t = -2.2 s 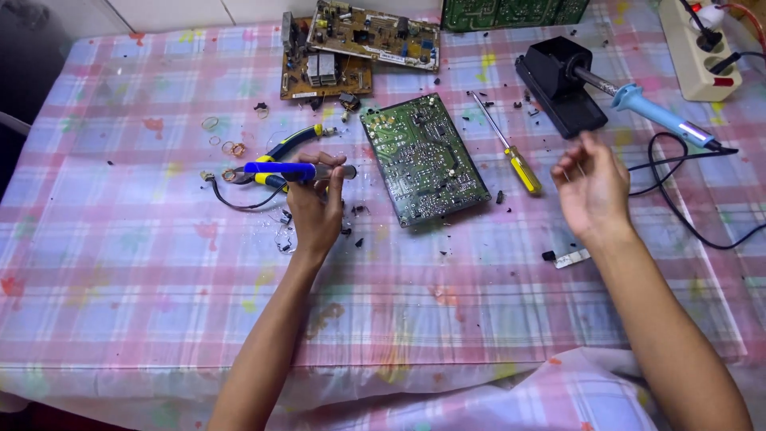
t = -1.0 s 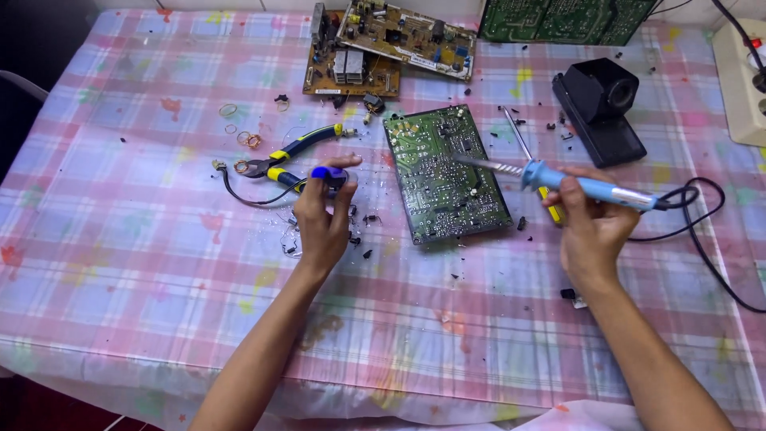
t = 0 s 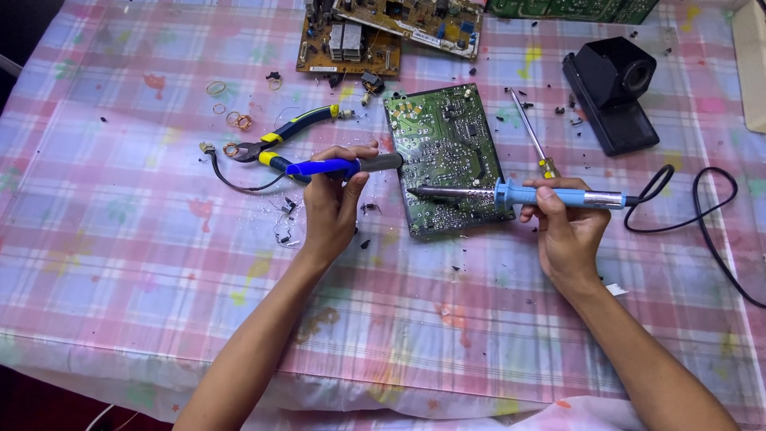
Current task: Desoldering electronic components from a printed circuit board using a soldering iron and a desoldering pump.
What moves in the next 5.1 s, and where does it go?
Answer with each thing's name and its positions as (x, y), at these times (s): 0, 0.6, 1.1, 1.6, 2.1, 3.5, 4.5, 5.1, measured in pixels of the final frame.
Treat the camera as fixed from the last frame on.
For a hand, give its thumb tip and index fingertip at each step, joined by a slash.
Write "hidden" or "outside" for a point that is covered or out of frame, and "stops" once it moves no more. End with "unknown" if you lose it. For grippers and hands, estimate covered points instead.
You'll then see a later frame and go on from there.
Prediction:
light blue soldering iron: (517, 195) (511, 214) (514, 200) (518, 197) (512, 202) (504, 233) stops
right hand: (540, 186)/(538, 184) (517, 218)/(516, 217) (535, 194)/(528, 194) (543, 192)/(536, 190) (533, 199)/(528, 199) (513, 253)/(514, 243) (513, 258)/(510, 247) (508, 256)/(510, 247)

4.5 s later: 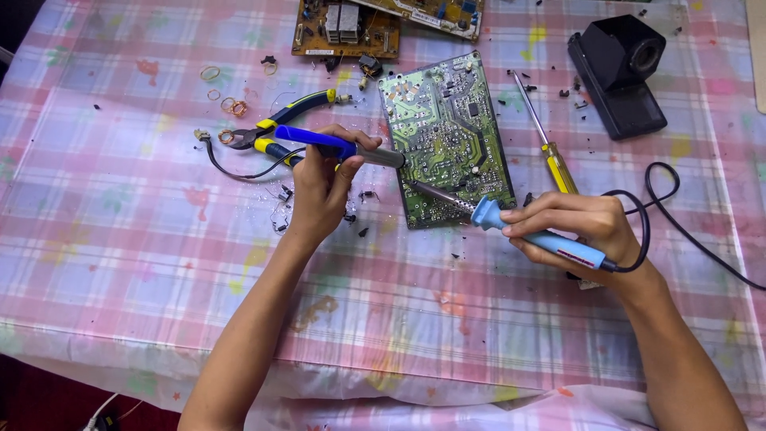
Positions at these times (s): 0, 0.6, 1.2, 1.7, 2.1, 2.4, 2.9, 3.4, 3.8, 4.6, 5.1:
light blue soldering iron: (500, 219) (502, 218) (500, 221) (506, 218) (507, 214) (509, 212) (515, 205) (527, 196) stops
blue and grey desoldering pump: (341, 146) (341, 145) (341, 146) (324, 146) (337, 174) (343, 181) (344, 182) (350, 183) (398, 129) (336, 155) (358, 159)
left hand: (357, 157)/(352, 140) (356, 155)/(350, 140) (357, 156)/(351, 140) (343, 158)/(333, 136) (364, 187)/(348, 166) (370, 193)/(351, 172) (375, 193)/(353, 173) (380, 194)/(361, 175) (421, 155)/(408, 138) (372, 160)/(351, 145) (384, 162)/(369, 151)
right hand: (513, 244)/(510, 233) (508, 243)/(510, 233) (505, 246)/(506, 235) (516, 234)/(511, 232) (515, 231)/(513, 227) (518, 225)/(518, 219) (525, 216)/(525, 209) (542, 194)/(541, 189) stops

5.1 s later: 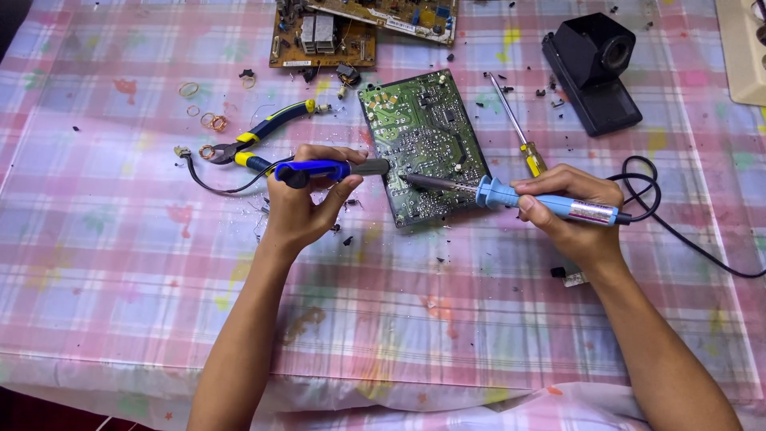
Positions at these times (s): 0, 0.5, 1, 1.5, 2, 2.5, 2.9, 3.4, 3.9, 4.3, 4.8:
light blue soldering iron: (504, 195) (494, 200) (491, 213) (487, 212) (476, 217) (463, 171) (499, 167) (496, 182) (475, 220) (450, 249) (441, 264)
blue and grey desoldering pump: (333, 170) (322, 165) (320, 162) (318, 158) (320, 160) (312, 157) stops
left hand: (359, 173)/(344, 162) (350, 168)/(333, 157) (343, 165)/(327, 155) (338, 162)/(324, 150) (347, 165)/(339, 151) (339, 166)/(329, 150) (337, 163)/(331, 152) (338, 163)/(331, 151) (338, 163)/(332, 153) (339, 160)/(333, 151) (341, 159)/(326, 147)
right hand: (519, 196)/(520, 190) (513, 201)/(510, 197) (497, 228)/(497, 221) (496, 223)/(502, 215) (483, 241)/(488, 232) (462, 179)/(463, 167) (522, 164)/(515, 155) (517, 168)/(525, 179) (479, 224)/(492, 223) (455, 272)/(454, 259) (445, 288)/(447, 287)

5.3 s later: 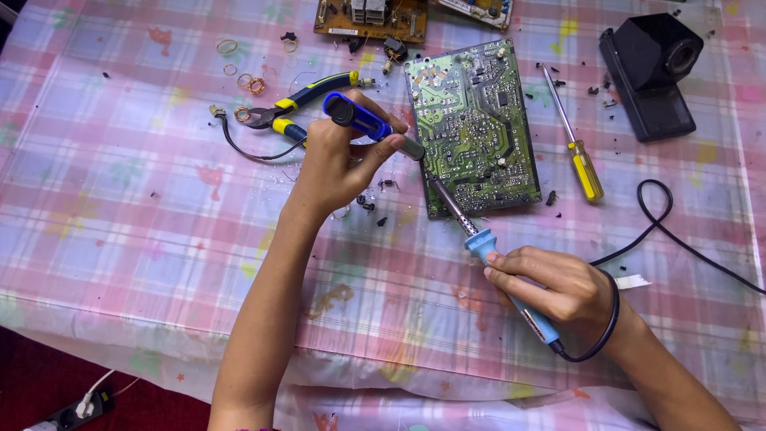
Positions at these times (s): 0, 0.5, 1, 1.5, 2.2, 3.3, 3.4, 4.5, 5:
light blue soldering iron: (491, 255) (528, 225) (546, 178) (545, 146) (546, 158) (549, 161) stops
blue and grey desoldering pump: (375, 125) (375, 126) (369, 124) (369, 123) (372, 125) (370, 125) (369, 126) (387, 140) (387, 139)
left hand: (404, 134)/(386, 119) (401, 136)/(395, 126) (396, 135)/(391, 122) (395, 131)/(387, 120) (398, 131)/(389, 124) (397, 131)/(386, 122) (396, 131)/(386, 122) (415, 148)/(404, 137) (422, 148)/(403, 136)
right hand: (494, 286)/(491, 281) (534, 242)/(541, 230) (562, 193)/(568, 174) (566, 126)/(579, 138) (565, 144)/(575, 153) (572, 147)/(580, 157) (572, 148)/(579, 157) (565, 151)/(574, 161) (565, 145)/(568, 159)

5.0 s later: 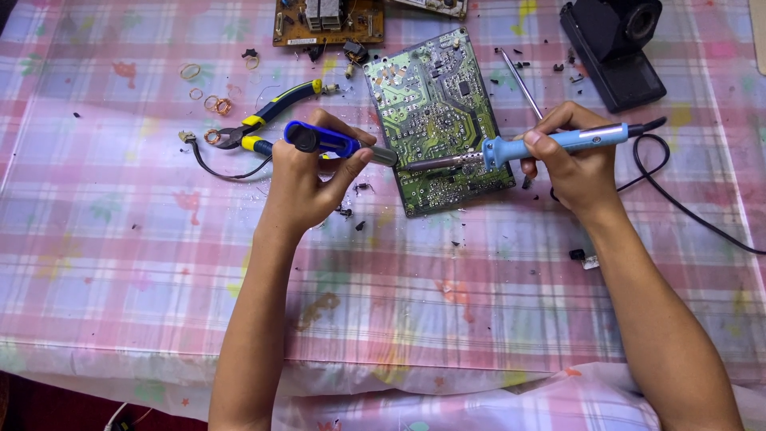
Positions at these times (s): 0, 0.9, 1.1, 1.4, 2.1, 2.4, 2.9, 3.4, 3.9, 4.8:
light blue soldering iron: (511, 150) (511, 147) (513, 151) (513, 176) (516, 160) (516, 159) (513, 158) (482, 128) (441, 96) (450, 111)
blue and grey desoldering pump: (341, 146) (343, 146) (341, 144) (342, 143) (338, 141) (337, 140) (337, 140) (329, 139) (275, 125) (319, 156)
left hand: (377, 150)/(358, 141) (374, 149)/(355, 140) (370, 147)/(353, 138) (364, 145)/(349, 137) (359, 141)/(342, 133) (358, 141)/(341, 133) (358, 139)/(339, 130) (356, 141)/(348, 132) (308, 115)/(287, 100) (345, 159)/(321, 161)
right hand: (527, 128)/(534, 141) (527, 120)/(534, 137) (520, 130)/(530, 144) (506, 171)/(518, 171) (520, 142)/(528, 149) (524, 142)/(534, 151) (525, 137)/(532, 147) (464, 115)/(486, 125) (426, 96)/(440, 90) (434, 127)/(440, 115)

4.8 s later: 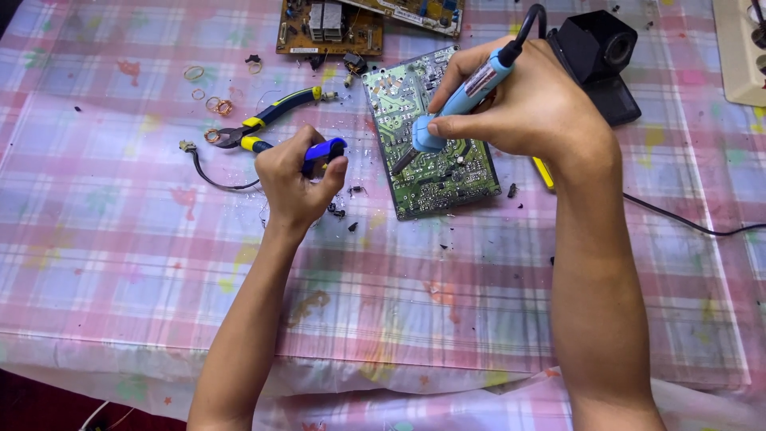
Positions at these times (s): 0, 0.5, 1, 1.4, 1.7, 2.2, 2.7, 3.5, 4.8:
light blue soldering iron: (445, 116) (445, 117) (445, 120) (460, 117) (467, 117) (503, 160) (497, 165) (468, 122) (502, 159)
blue and grey desoldering pump: (321, 154) (290, 140) (302, 126) (313, 132) (322, 131) (330, 130) (331, 129) (311, 128) (328, 129)
left hand: (345, 158)/(322, 159) (288, 147)/(271, 163) (331, 132)/(301, 111) (331, 132)/(310, 121) (343, 134)/(323, 117) (350, 132)/(331, 113) (352, 132)/(332, 113) (330, 128)/(311, 114) (347, 131)/(329, 114)
right hand: (430, 130)/(436, 120) (427, 132)/(436, 117) (427, 137)/(433, 122) (443, 130)/(452, 119) (454, 127)/(462, 117) (510, 144)/(511, 152) (497, 152)/(501, 159) (459, 112)/(465, 125) (511, 140)/(509, 153)

